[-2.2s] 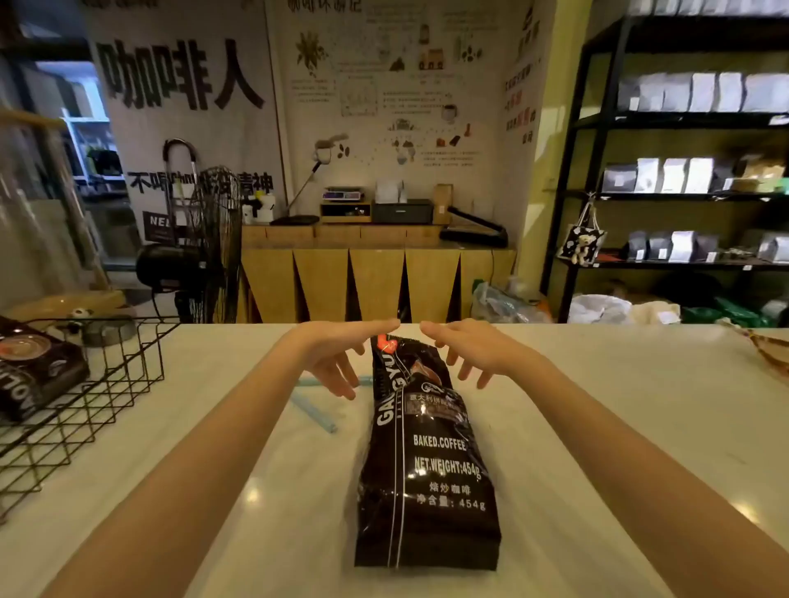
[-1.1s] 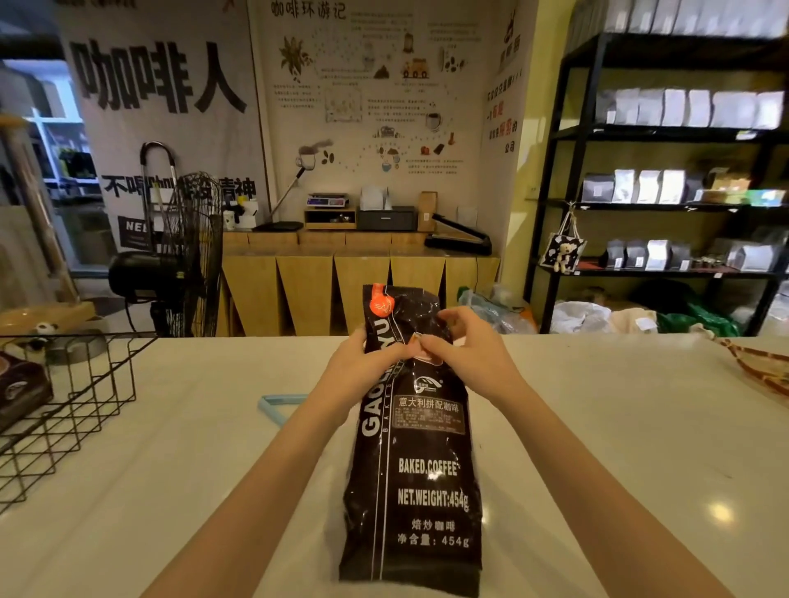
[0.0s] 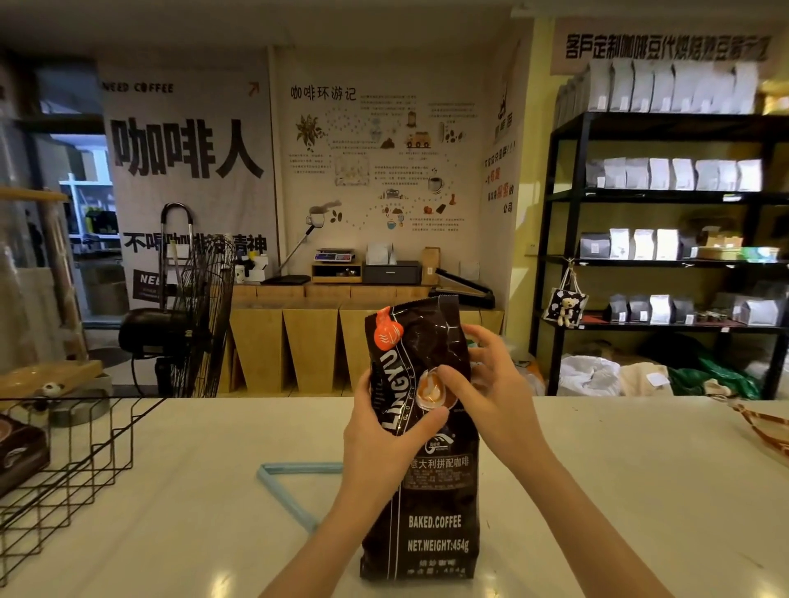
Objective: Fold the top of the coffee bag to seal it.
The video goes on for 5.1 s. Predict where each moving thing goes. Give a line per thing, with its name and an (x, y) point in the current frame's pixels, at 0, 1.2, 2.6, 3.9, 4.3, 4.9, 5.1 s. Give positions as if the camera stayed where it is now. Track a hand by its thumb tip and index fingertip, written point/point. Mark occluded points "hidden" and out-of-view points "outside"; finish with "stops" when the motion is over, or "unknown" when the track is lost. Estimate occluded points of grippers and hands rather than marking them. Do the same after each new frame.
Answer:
dark brown coffee bag: (429, 446) (431, 453) (434, 459) (420, 457) (421, 459) (424, 477) (424, 481)
left hand: (450, 413)/(387, 358) (442, 401)/(415, 380) (456, 407)/(422, 378) (387, 345)/(400, 346) (391, 346)/(400, 321) (403, 371)/(405, 343) (409, 384)/(410, 357)
right hand: (437, 371)/(456, 323) (354, 330)/(391, 317) (405, 302)/(432, 329) (448, 348)/(460, 325) (448, 351)/(435, 342) (449, 384)/(440, 355) (449, 386)/(441, 361)

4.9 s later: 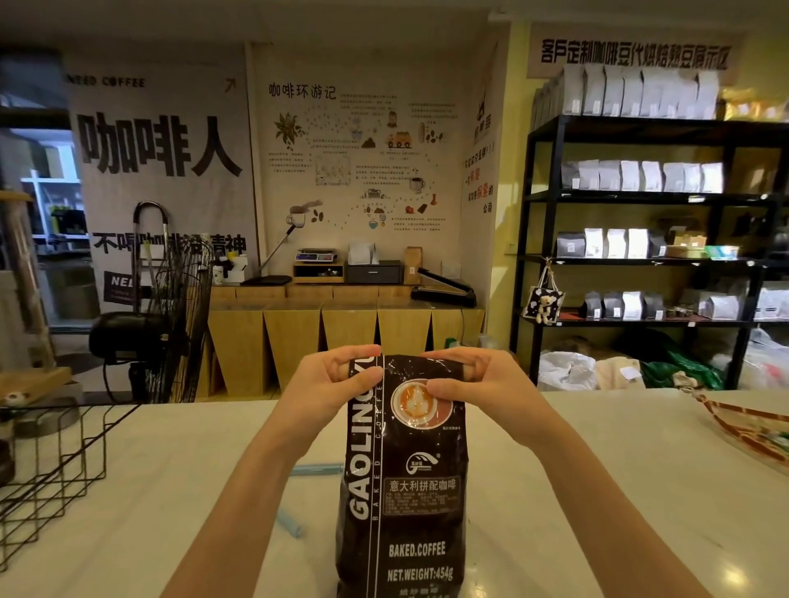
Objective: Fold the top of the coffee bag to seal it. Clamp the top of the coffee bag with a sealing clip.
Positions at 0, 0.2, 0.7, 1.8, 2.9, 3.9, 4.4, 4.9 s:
dark brown coffee bag: (403, 475) (404, 479) (403, 479) (409, 484) (410, 485) (411, 484) (411, 487) (414, 490)
light blue sealing clip: (302, 475) (302, 475) (302, 475) (302, 475) (272, 483) (354, 382) (414, 391) (424, 388)
left hand: (382, 372)/(384, 344) (388, 384)/(390, 358) (384, 373)/(392, 371) (386, 365)/(397, 377) (251, 499)/(274, 477) (327, 397)/(332, 386) (386, 387)/(391, 357) (397, 387)/(401, 379)
right hand: (427, 383)/(418, 355) (428, 385)/(420, 361) (427, 380)/(417, 366) (433, 374)/(421, 371) (428, 367)/(426, 370) (428, 367)/(424, 369) (429, 366)/(424, 369) (436, 369)/(429, 373)

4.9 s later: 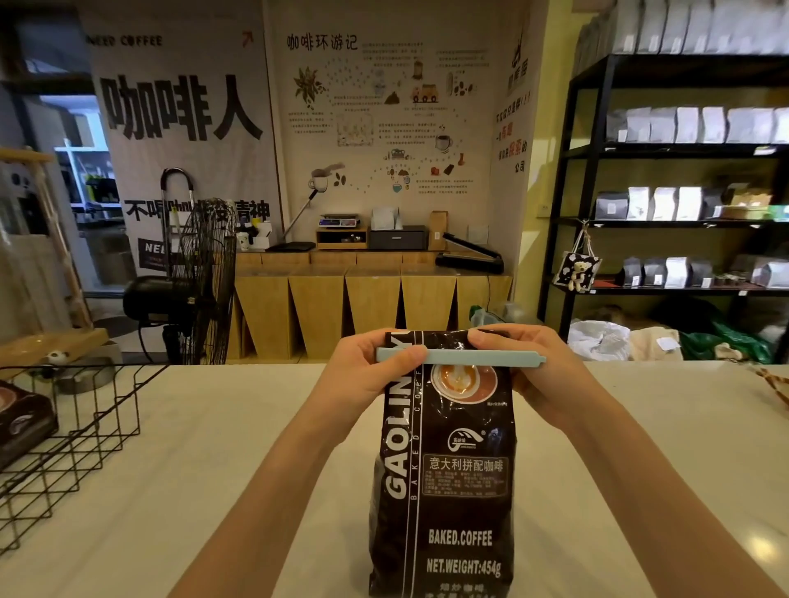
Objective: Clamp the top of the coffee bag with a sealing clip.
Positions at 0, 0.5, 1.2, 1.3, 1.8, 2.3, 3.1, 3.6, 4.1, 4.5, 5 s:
dark brown coffee bag: (444, 464) (442, 467) (441, 465) (439, 465) (421, 458) (419, 461) (424, 466) (423, 468) (421, 471) (422, 466) (413, 458)
light blue sealing clip: (460, 356) (446, 358) (445, 356) (443, 355) (428, 353) (431, 352) (470, 351) (464, 349) (441, 348) (415, 346) outside
left hand: (425, 354)/(430, 345) (419, 352)/(424, 333) (415, 350)/(422, 334) (415, 349)/(419, 333) (413, 355)/(409, 330) (424, 358)/(411, 341) (494, 358)/(495, 340) (494, 355)/(495, 340) (489, 368)/(484, 298) (414, 485)/(396, 400) (401, 457)/(387, 413)
right hand: (469, 335)/(461, 340) (490, 322)/(454, 334) (495, 358)/(476, 344) (499, 366)/(480, 352) (478, 352)/(475, 342) (479, 352)/(473, 339) (491, 362)/(487, 350) (488, 358)/(490, 348) (488, 357)/(479, 347) (488, 355)/(480, 345) (450, 446)/(432, 434)

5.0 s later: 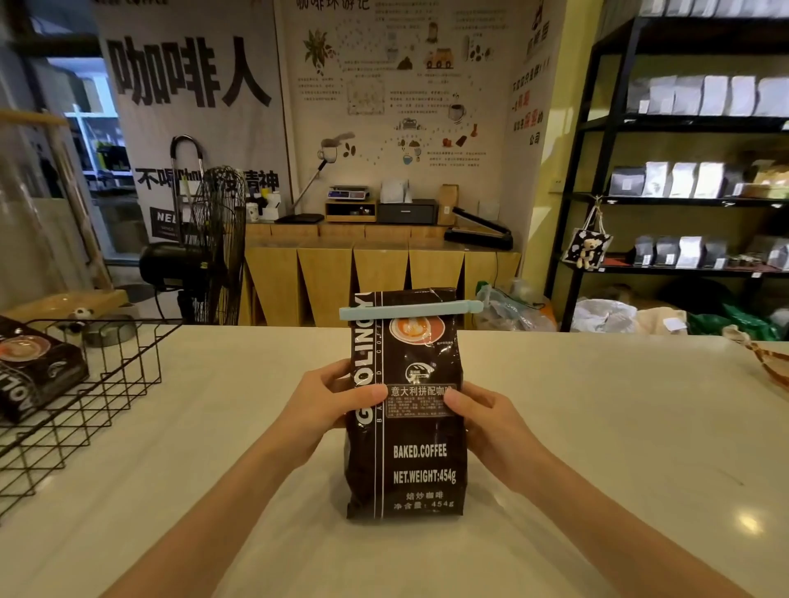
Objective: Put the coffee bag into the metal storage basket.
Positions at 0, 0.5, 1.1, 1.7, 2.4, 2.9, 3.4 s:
dark brown coffee bag: (406, 403) (347, 357) outside outside outside outside outside
left hand: (394, 399)/(384, 364) (329, 333)/(319, 320) outside outside outside outside outside
right hand: (439, 393)/(425, 385) (380, 333)/(368, 345) outside outside outside outside outside

